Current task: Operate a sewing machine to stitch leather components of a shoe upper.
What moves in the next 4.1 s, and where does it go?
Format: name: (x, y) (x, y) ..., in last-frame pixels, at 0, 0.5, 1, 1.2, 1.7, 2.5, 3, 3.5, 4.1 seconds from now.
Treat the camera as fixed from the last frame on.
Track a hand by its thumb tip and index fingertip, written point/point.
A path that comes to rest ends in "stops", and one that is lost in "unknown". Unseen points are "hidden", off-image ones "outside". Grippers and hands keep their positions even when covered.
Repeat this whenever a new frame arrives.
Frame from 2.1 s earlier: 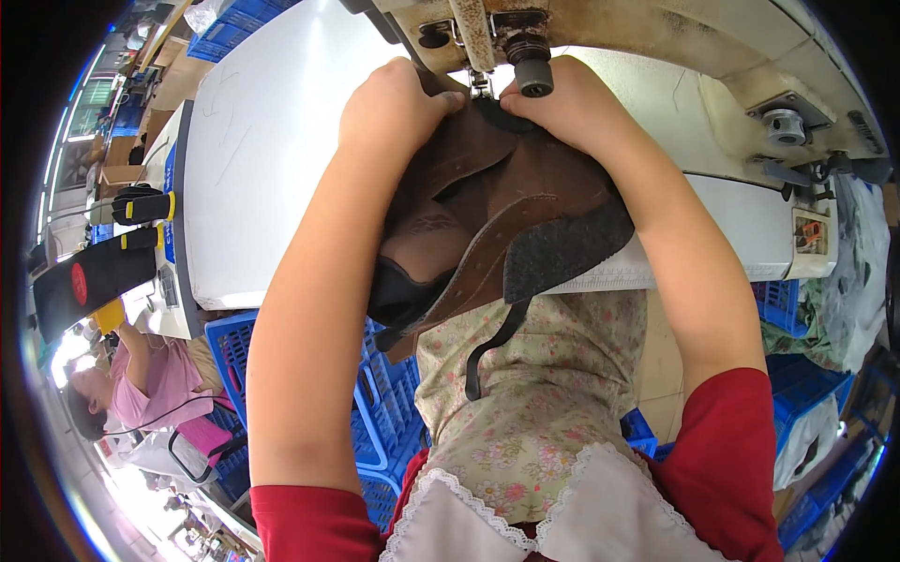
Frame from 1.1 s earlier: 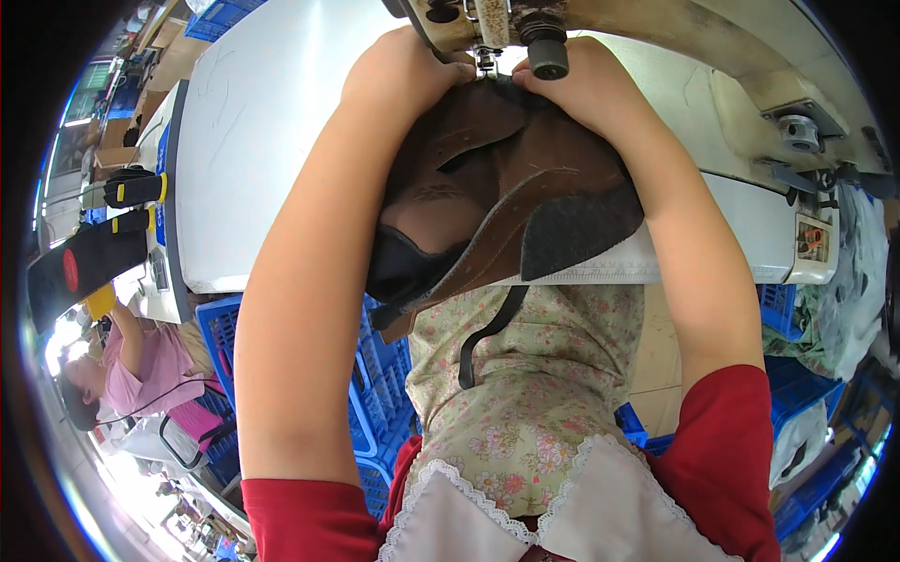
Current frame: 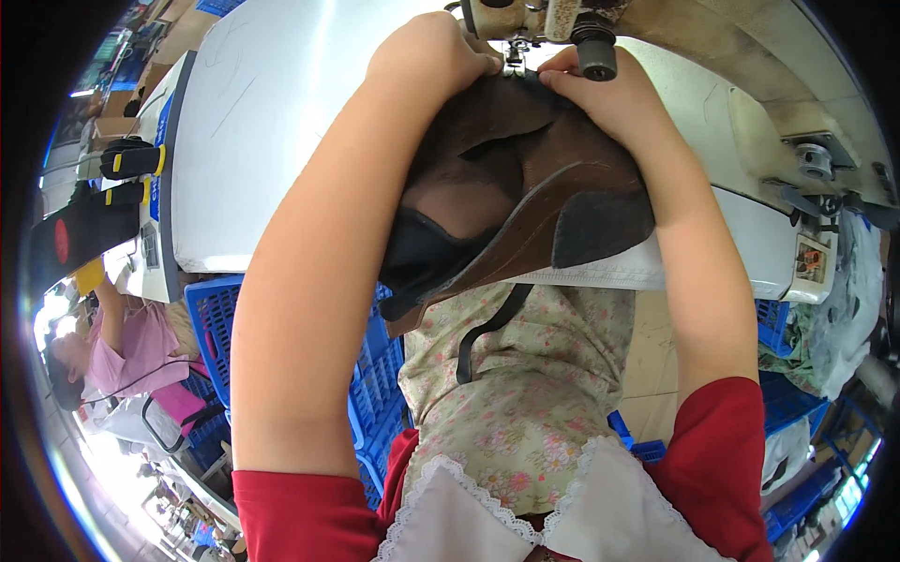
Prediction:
brown leather shoe upper with gray felt edge: (513, 194) (501, 188) (507, 196) (506, 195) (492, 188) (492, 193) (490, 185) (490, 175) (466, 161)
left hand: (495, 66)/(479, 42) (483, 65)/(469, 55) (488, 68)/(471, 57) (485, 68)/(468, 55) (490, 114)/(446, 61) (476, 109)/(441, 51) (483, 99)/(455, 51) (489, 93)/(476, 50) (460, 95)/(437, 56)
right hand: (542, 77)/(547, 69) (535, 79)/(540, 72) (541, 79)/(542, 74) (539, 79)/(543, 72) (540, 82)/(542, 79) (539, 92)/(548, 91) (545, 86)/(551, 84) (550, 93)/(554, 85) (558, 106)/(551, 96)

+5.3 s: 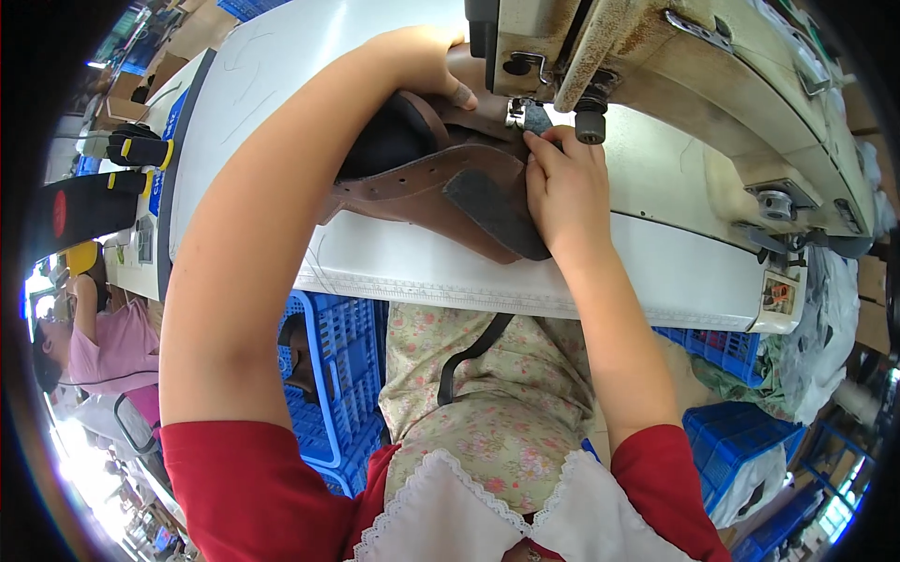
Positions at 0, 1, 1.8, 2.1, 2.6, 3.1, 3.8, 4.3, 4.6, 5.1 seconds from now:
brown leather shoe upper with gray felt edge: (443, 162) (435, 146) (424, 137) (420, 125) (417, 110) (420, 90) (422, 83) stops
left hand: (466, 104)/(459, 63) (525, 216)/(525, 175) (509, 222)/(524, 188) (503, 216)/(523, 181) (488, 205)/(513, 174) (467, 189)/(502, 160) (453, 173)/(495, 148) stops
right hand: (536, 160)/(531, 139) (560, 170)/(544, 152) (553, 179)/(537, 155) (551, 176)/(535, 149) (551, 178)/(535, 156) (541, 177)/(524, 148) (530, 174)/(519, 143) (531, 175)/(521, 144) stops

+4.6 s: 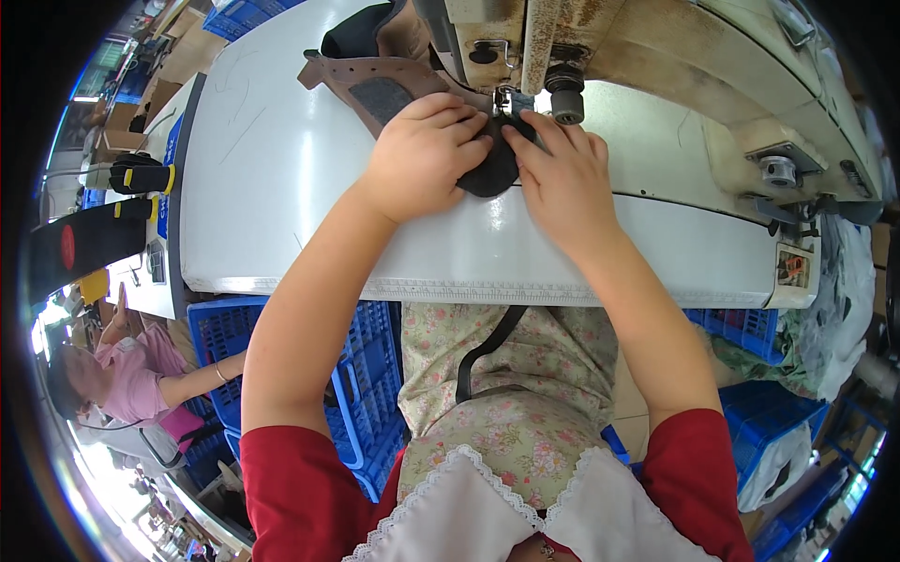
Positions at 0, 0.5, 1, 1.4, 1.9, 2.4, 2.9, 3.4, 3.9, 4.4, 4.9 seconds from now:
brown leather shoe upper with gray felt edge: (408, 81) (410, 78) (399, 95) (387, 96) (392, 111) (381, 102) (371, 106) (335, 128) stops
orange-handled thread snips: (793, 268) (793, 268) (793, 268) (780, 260) (716, 273) (445, 156) (548, 200) (446, 159) (429, 150) (435, 148) (444, 141)
left hand: (455, 167)/(487, 138) (454, 165)/(487, 135) (435, 168)/(473, 133) (431, 169)/(469, 135) (470, 187)/(480, 152) (496, 182)/(501, 143) (449, 191)/(453, 157) (385, 223)/(397, 184) unknown
right hand: (526, 164)/(514, 133) (528, 164)/(517, 136) (799, 264)/(799, 253) (785, 268)/(788, 257) (747, 258)/(729, 232) (440, 151)/(528, 45) (496, 177)/(509, 127) (442, 175)/(455, 156) (430, 160)/(448, 148) (437, 157)/(456, 148) (444, 152)/(462, 141)

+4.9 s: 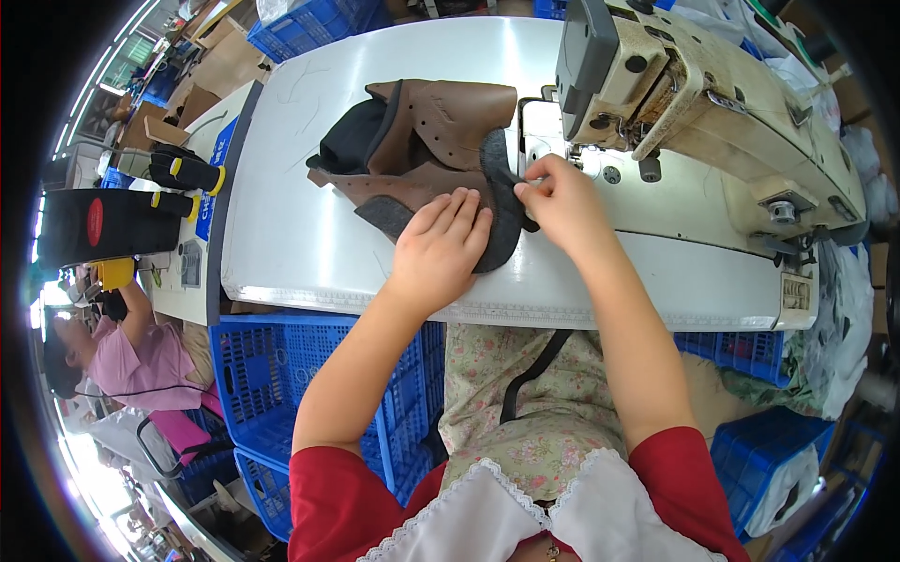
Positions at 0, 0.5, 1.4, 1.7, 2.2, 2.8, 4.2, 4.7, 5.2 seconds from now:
brown leather shoe upper with gray felt edge: (422, 157) (430, 137) (429, 154) (425, 156) (427, 154) (426, 155) hidden (433, 160) (392, 194)
orange-handled thread snips: (520, 183) (554, 177) (553, 178) (527, 172) (527, 168) (531, 176) (540, 164) (597, 223) (788, 291)
left hand: (465, 252)/(485, 213) (438, 201)/(446, 162) (422, 239)/(434, 197) (419, 244)/(419, 206) stops
right hand: (519, 192)/(533, 184) (549, 195)/(560, 188) (535, 193)/(543, 178) (512, 182)/(520, 179) (512, 175)/(515, 176) (516, 180)/(508, 187) (517, 178)/(527, 156) (565, 239)/(574, 209) (785, 289)/(787, 280)

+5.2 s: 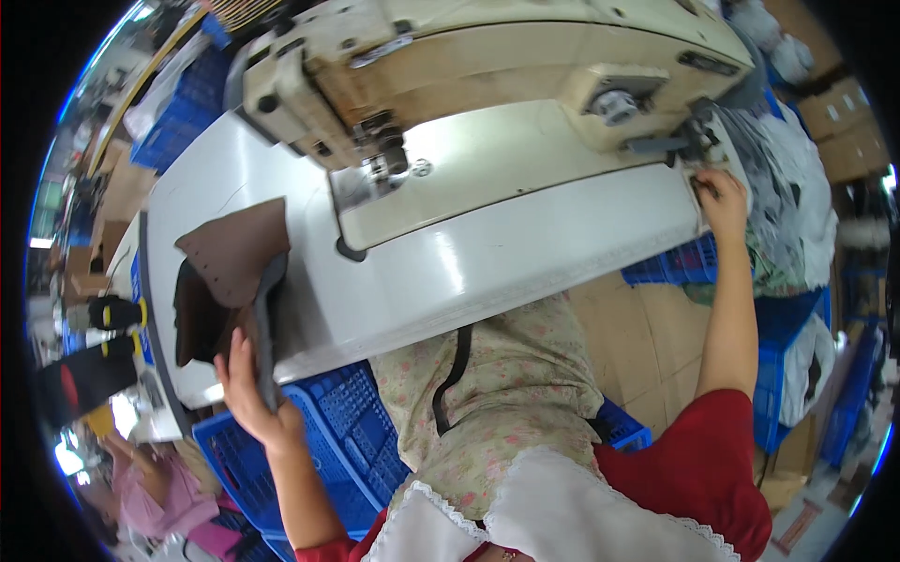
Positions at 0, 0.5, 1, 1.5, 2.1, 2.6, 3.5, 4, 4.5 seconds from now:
brown leather shoe upper with gray felt edge: (236, 288) (271, 313) (302, 322) (311, 295) (305, 291) (308, 292) (308, 299) (319, 305) (312, 307)
left hand: (263, 373)/(244, 339) (369, 348)/(306, 305) (252, 390)/(217, 319) (295, 347)/(244, 300) (294, 348)/(241, 309) (293, 354)/(241, 311) (307, 365)/(238, 320) (327, 378)/(259, 334) (308, 373)/(241, 330)
right hand: (703, 187)/(702, 177) (346, 321)/(358, 334) (345, 255)/(333, 255) (347, 267)/(335, 252) (339, 310)/(338, 273) unknown

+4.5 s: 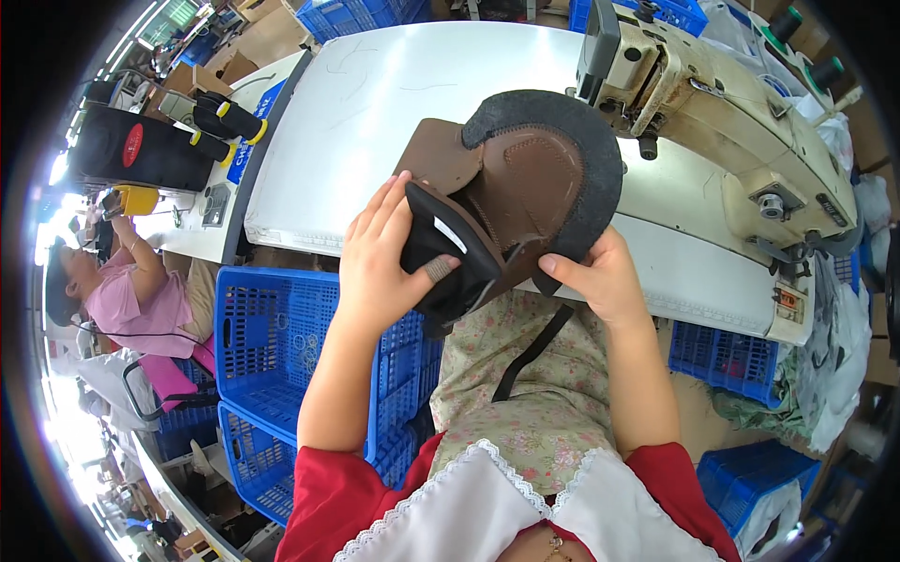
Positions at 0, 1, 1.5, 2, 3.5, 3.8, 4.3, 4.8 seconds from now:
brown leather shoe upper with gray felt edge: (503, 208) (464, 209) (467, 211) (466, 211) (459, 209) (446, 208) (445, 204) (453, 203)
left hand: (446, 264)/(418, 186) (412, 218)/(397, 175) (418, 227)/(397, 171) (410, 231)/(382, 168) (437, 257)/(429, 242) (420, 235)/(413, 223) (412, 225)/(403, 205) (441, 247)/(424, 224)
right hand: (544, 261)/(545, 217) (502, 216)/(496, 179) (506, 218)/(499, 180) (510, 223)/(504, 180) (486, 247)/(477, 205) (482, 242)/(471, 200) (485, 235)/(471, 196) (502, 234)/(492, 191)

